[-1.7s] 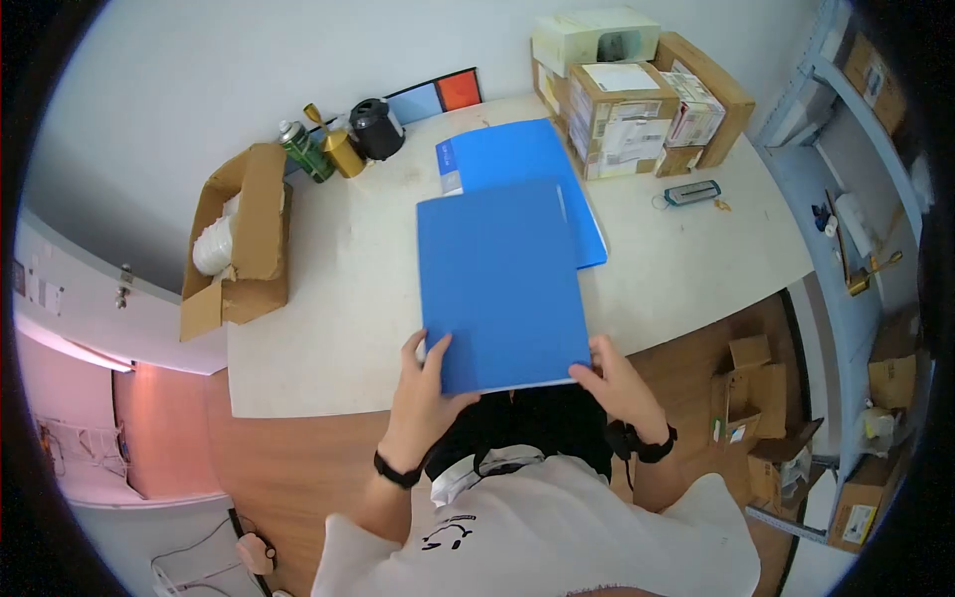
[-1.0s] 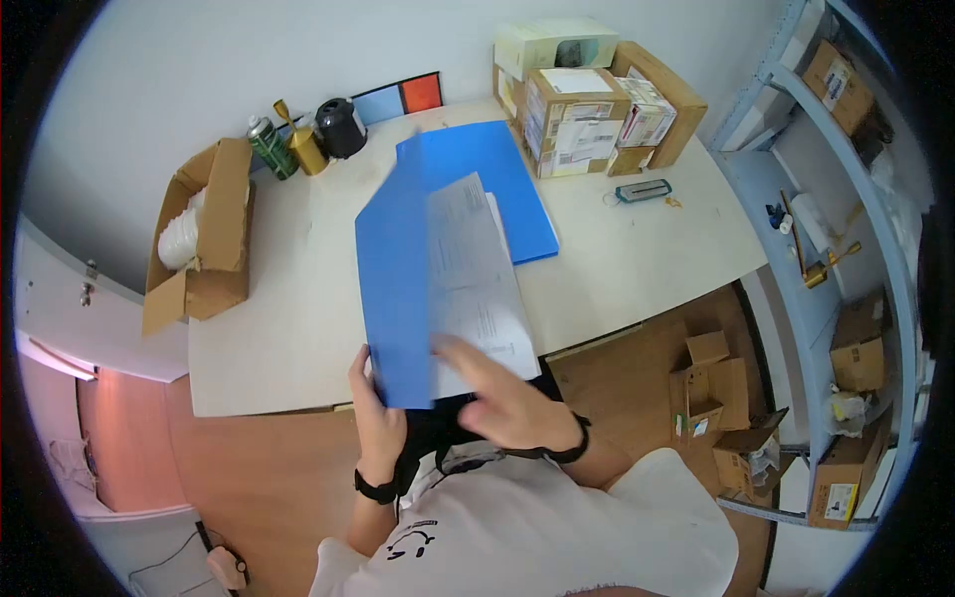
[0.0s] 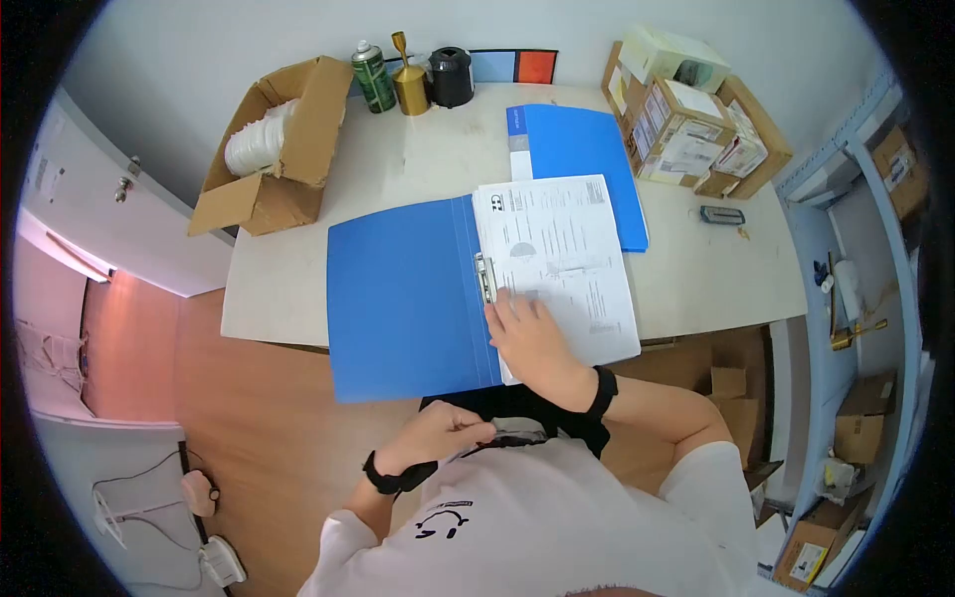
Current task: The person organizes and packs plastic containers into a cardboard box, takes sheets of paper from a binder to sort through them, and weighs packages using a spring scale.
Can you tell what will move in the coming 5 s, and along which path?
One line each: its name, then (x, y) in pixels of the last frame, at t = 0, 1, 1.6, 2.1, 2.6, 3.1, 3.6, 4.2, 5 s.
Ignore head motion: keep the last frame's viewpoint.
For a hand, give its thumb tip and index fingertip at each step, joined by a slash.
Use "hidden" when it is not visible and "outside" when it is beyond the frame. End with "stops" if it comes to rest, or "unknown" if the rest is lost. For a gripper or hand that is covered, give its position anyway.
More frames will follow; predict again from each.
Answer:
blue binder with metal clip: (466, 291) (466, 291) (466, 291) (466, 291) (466, 291) (466, 291) (466, 291) (466, 291) (451, 269)
left hand: (488, 420)/(481, 438) (491, 333)/(482, 269) (498, 328)/(480, 270) (494, 322)/(480, 269) (495, 322)/(478, 273) (498, 324)/(479, 267) (494, 308)/(476, 267) (492, 309)/(476, 273) (478, 293)/(461, 236)
right hand: (500, 339)/(493, 308) (505, 327)/(511, 326) (507, 308)/(508, 307) (508, 312)/(514, 309) (506, 311)/(512, 307) (509, 313)/(514, 304) (513, 312)/(515, 305) (501, 297)/(513, 297) (593, 300)/(616, 274)

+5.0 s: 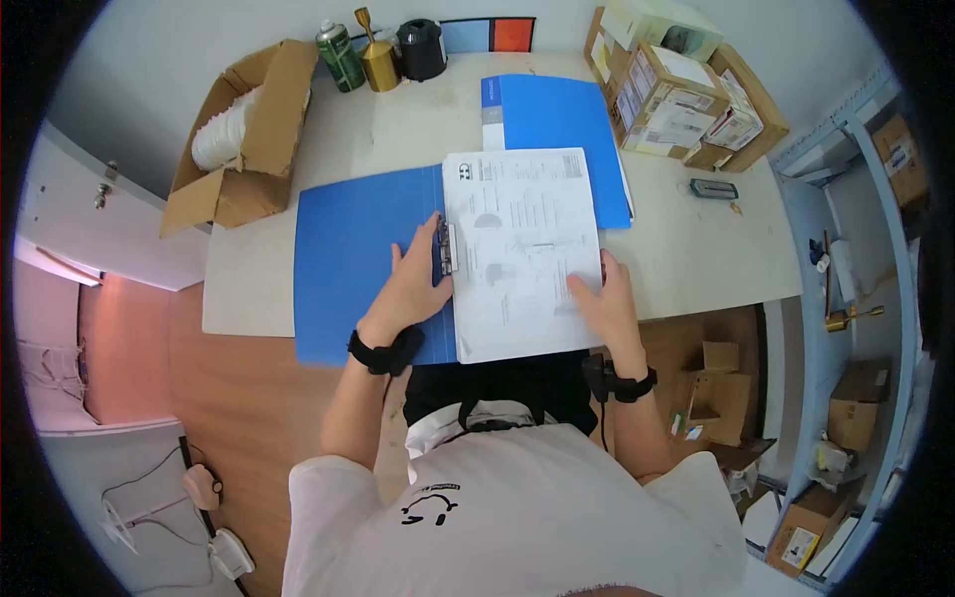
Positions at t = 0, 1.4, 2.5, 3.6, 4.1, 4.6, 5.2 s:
blue binder with metal clip: (418, 254) (411, 228) (430, 184) (355, 169) stops
bright blue binder with spine label: (560, 128) (560, 128) (560, 128) (560, 128) (560, 128) (565, 126) (554, 98)
stack of printed papers: (524, 254) (526, 220) (637, 257) (536, 221) (497, 226) (446, 217) (446, 227)
left hand: (450, 276)/(430, 217) (482, 286)/(445, 249) (467, 258)/(499, 217) (426, 149)/(433, 147) (451, 214)/(450, 203) (400, 210)/(401, 202) (400, 222)/(397, 207)
right hand: (574, 281)/(598, 252) (583, 264)/(592, 241) (684, 320)/(685, 297) (601, 269)/(603, 241) (584, 253)/(583, 223) (579, 223)/(574, 186) (570, 165)/(568, 135)

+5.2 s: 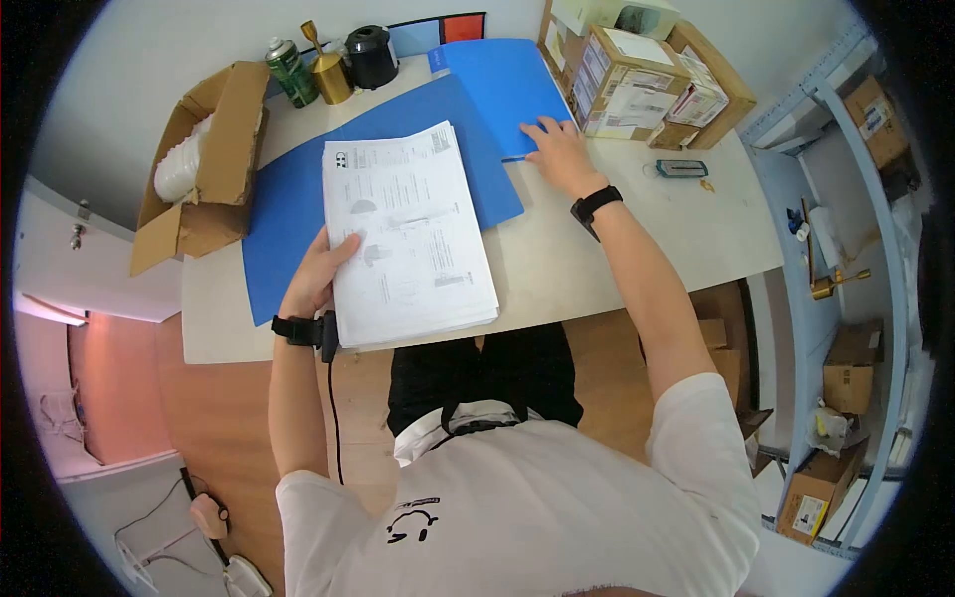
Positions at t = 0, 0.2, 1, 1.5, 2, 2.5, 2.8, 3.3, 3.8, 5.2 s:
stack of printed papers: (407, 236) (413, 241) (463, 233) (447, 257) (394, 263) (383, 273) (368, 274) (376, 279) (387, 277) (388, 267)
sheet with gray semicircle diagrams: hidden hidden (463, 233) (556, 213) (519, 189) (512, 194) (512, 194) (512, 194) (512, 194) hidden
faint drawing sheet with one black square: hidden hidden hidden (447, 257) (396, 263) (385, 273) (369, 268) (520, 208) stops
drawing sheet with three black squares: hidden hidden hidden hidden hidden hidden hidden (377, 279) (397, 274) (540, 209)
left hand: (358, 236)/(356, 221) (367, 247)/(360, 225) (397, 258)/(395, 241) (399, 274)/(391, 255) (338, 286)/(331, 273) (319, 292)/(338, 282) (319, 302)/(328, 288) (318, 307)/(328, 291) (320, 290)/(339, 262) (340, 296)/(335, 279)
right hand: (529, 158)/(524, 128) (522, 169)/(529, 144) (536, 251)/(536, 240) (625, 235)/(618, 234) (593, 203)/(593, 199) (459, 316)/(473, 297) (452, 296)/(464, 287) (598, 235)/(603, 232) (464, 309)/(468, 282) (603, 231)/(607, 225)

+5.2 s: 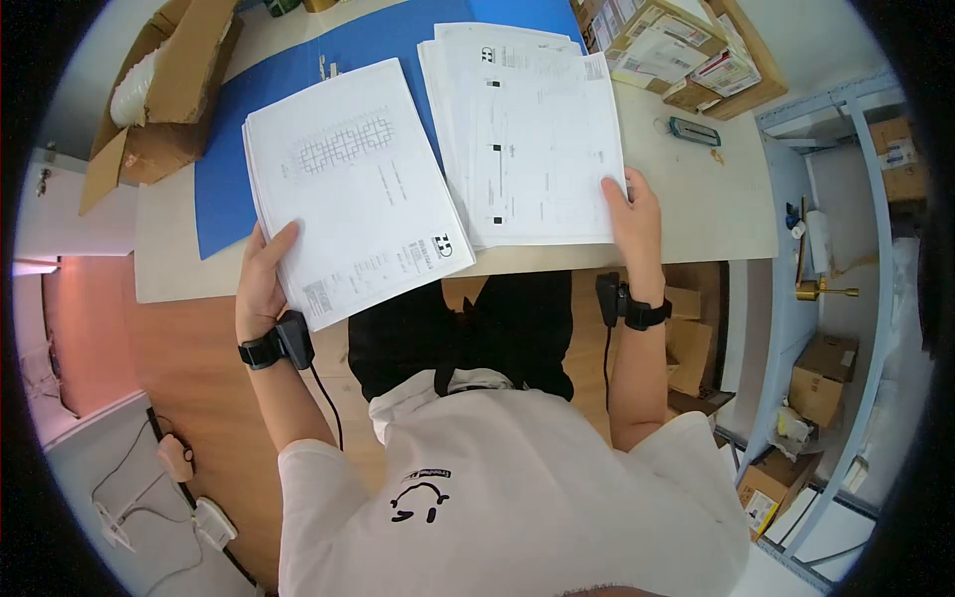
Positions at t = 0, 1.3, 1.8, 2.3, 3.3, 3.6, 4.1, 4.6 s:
stack of printed papers: (352, 191) (351, 191) (346, 195) (346, 195) (348, 185) (286, 220) (345, 192) (343, 196)
drawing sheet with three black squares: (537, 142) (506, 136) (506, 136) (506, 136) hidden hidden hidden hidden
sheet with grid drawing: (352, 191) (343, 175) (329, 188) (341, 184) (528, 124) (528, 124) hidden hidden
sheet with two form tables: hidden hidden hidden hidden (350, 184) (374, 160) (521, 125) (522, 131)
right hand: (607, 179)/(610, 173) (432, 225)/(453, 200) (424, 236)/(446, 201) (438, 231)/(447, 213) (442, 252)/(462, 231) (498, 209)/(503, 209) (580, 193)/(598, 182) (455, 237)/(469, 229)

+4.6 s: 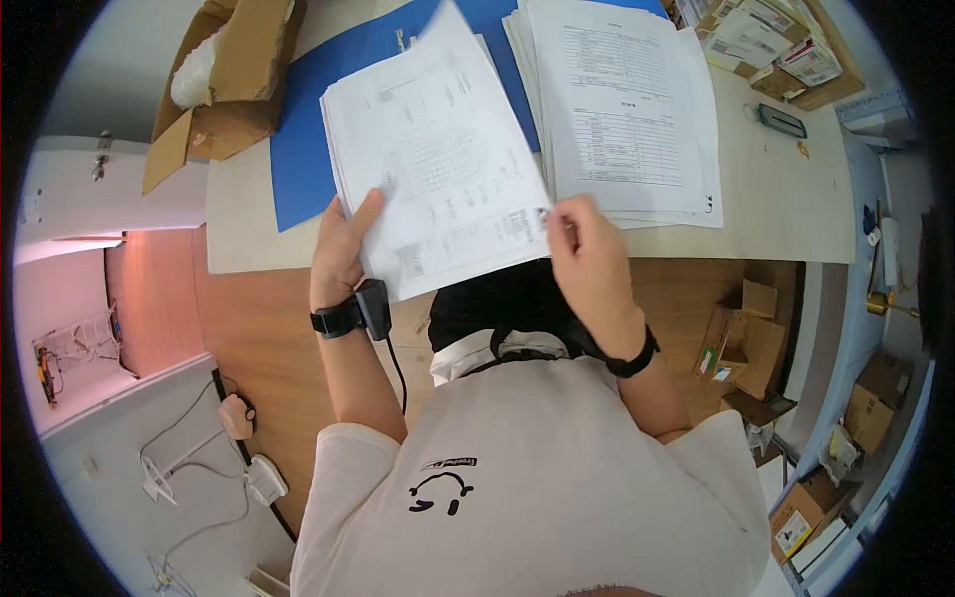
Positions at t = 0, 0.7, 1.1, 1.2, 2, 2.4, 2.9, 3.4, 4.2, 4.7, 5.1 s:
stack of printed papers: (430, 172) (438, 164) (439, 167) (440, 168) (441, 163) (441, 162) (431, 170) (408, 176) (434, 170) (386, 197) (434, 169)
sheet with faint annotated diagram: (445, 161) (630, 105) (624, 122) (624, 122) hidden hidden hidden hidden hidden hidden hidden
sheet with shaded floor plan: hidden (441, 164) (442, 166) (442, 167) (630, 123) (626, 112) (626, 112) (626, 112) hidden hidden hidden
sheet with cabinet drawing: hidden hidden hidden hidden (447, 164) (445, 163) (427, 163) (540, 103) (637, 103) (637, 103) hidden
drawing sheet with two black squares: hidden hidden hidden hidden hidden hidden hidden (414, 176) (440, 168) (507, 131) (637, 112)
sheet with gray striped table: hidden hidden hidden hidden hidden hidden hidden hidden hidden (393, 198) (443, 168)
left hand: (381, 191)/(375, 180) (381, 205)/(377, 179) (387, 201)/(377, 183) (386, 199)/(377, 181) (374, 192)/(375, 180) (376, 191)/(376, 179) (368, 188)/(376, 180) (363, 189)/(373, 180) (375, 191)/(373, 178) (364, 188)/(371, 180) (364, 209)/(374, 188)
right hand: (550, 219)/(565, 212) (690, 176)/(709, 163) (538, 216)/(553, 201) (539, 216)/(553, 203) (722, 178)/(723, 177) (681, 175)/(702, 169) (531, 216)/(542, 197) (662, 179)/(662, 173) (533, 234)/(552, 205) (626, 186)/(627, 180) (724, 180)/(725, 175)

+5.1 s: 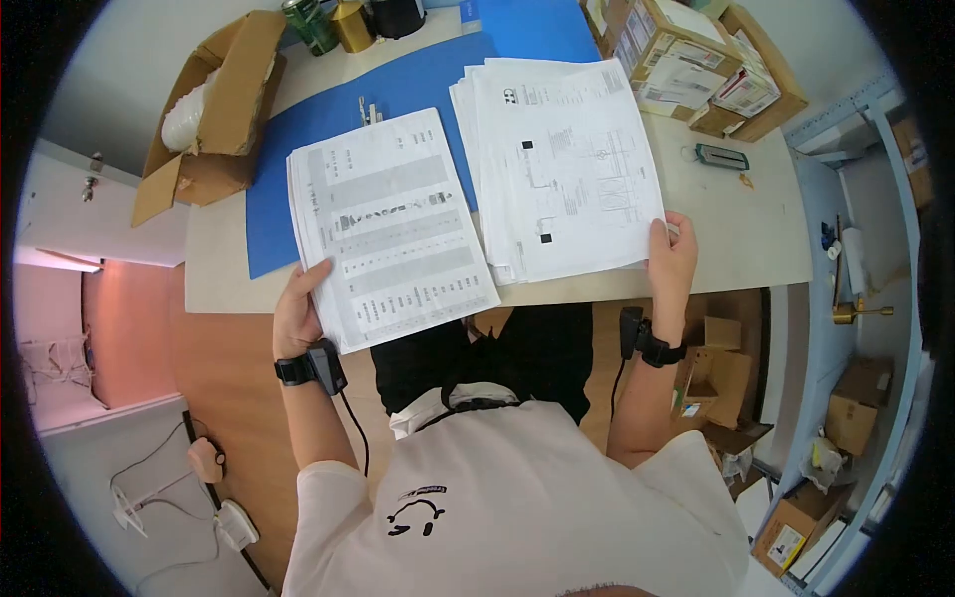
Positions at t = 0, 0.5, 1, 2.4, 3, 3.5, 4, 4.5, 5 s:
stack of printed papers: (388, 227) (398, 225) (393, 232) (405, 255) (412, 257) (415, 242) (403, 236) (398, 251) (398, 256)
sheet with gray striped table: (392, 227) (405, 223) (399, 220) (558, 160) (558, 160) hidden hidden hidden hidden
faintly printed sheet with logo: hidden hidden hidden (405, 254) (428, 227) (557, 165) (557, 165) hidden hidden
sheet with bold floor plan: hidden hidden hidden hidden hidden (415, 242) (405, 235) (560, 178) (548, 174)
left hand: (326, 261)/(336, 243) (321, 261)/(348, 249) (327, 270)/(353, 261) (328, 284)/(341, 257) (369, 278)/(364, 266) (345, 287)/(357, 266) (359, 287)/(353, 271) (342, 290)/(349, 275) (333, 297)/(348, 277)
right hand: (656, 221)/(660, 217) (493, 273)/(514, 244) (495, 259)/(496, 248) (591, 234)/(605, 219) (529, 268)/(540, 264) (635, 216)/(658, 210) (500, 286)/(510, 270) (646, 226)/(647, 229) (507, 289)/(519, 267)

